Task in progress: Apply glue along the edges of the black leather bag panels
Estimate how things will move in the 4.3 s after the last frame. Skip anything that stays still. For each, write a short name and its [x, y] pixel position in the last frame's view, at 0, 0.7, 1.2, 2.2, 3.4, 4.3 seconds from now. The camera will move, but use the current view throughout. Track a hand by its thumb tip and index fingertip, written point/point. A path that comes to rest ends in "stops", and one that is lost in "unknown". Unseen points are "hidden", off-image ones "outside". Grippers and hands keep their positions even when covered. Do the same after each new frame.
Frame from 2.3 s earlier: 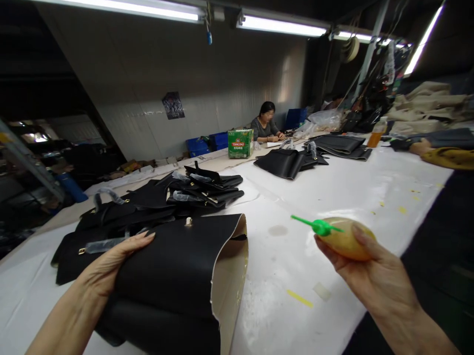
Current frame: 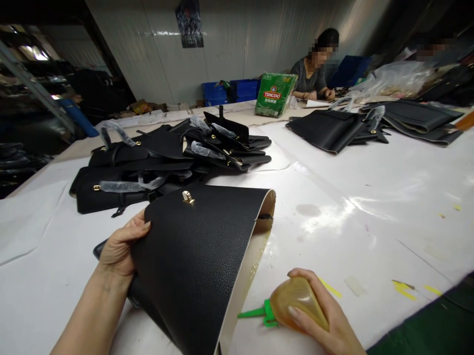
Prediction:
black leather bag with gold clasp: [199, 261] [202, 264] [195, 273] [180, 291] [182, 280] [192, 266]
glue squeeze bottle with green nozzle: [296, 305] [297, 301] [277, 335] [277, 341] [299, 292] [313, 252]
right hand: [297, 294]/[298, 272] [289, 306]/[290, 281] [277, 336]/[276, 302] [267, 345]/[274, 310] [298, 287]/[303, 267] [310, 252]/[315, 238]

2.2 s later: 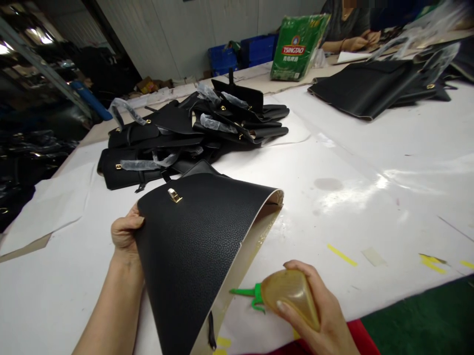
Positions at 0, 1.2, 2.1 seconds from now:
black leather bag with gold clasp: [199, 251] [200, 243] [208, 232]
glue squeeze bottle with green nozzle: [289, 296] [313, 258] [332, 222]
left hand: [145, 222]/[149, 204] [152, 217]/[158, 195] [168, 208]/[176, 189]
right hand: [279, 298]/[286, 271] [313, 253]/[319, 237] [328, 223]/[335, 210]

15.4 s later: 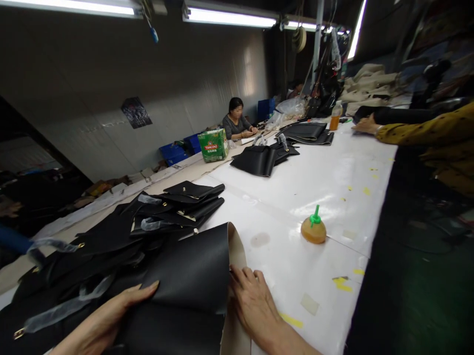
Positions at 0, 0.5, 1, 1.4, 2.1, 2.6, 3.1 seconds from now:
black leather bag with gold clasp: [181, 291] [196, 278] [183, 286] [173, 301] [179, 300] [180, 290] [181, 286]
glue squeeze bottle with green nozzle: [313, 230] [313, 230] [317, 231] [304, 241] [271, 234] [260, 229] [259, 226]
right hand: [241, 295]/[227, 278] [248, 301]/[232, 274] [310, 235]/[328, 221] [300, 237]/[299, 224] [266, 229]/[269, 220] [254, 224]/[259, 220] [253, 222]/[257, 219]

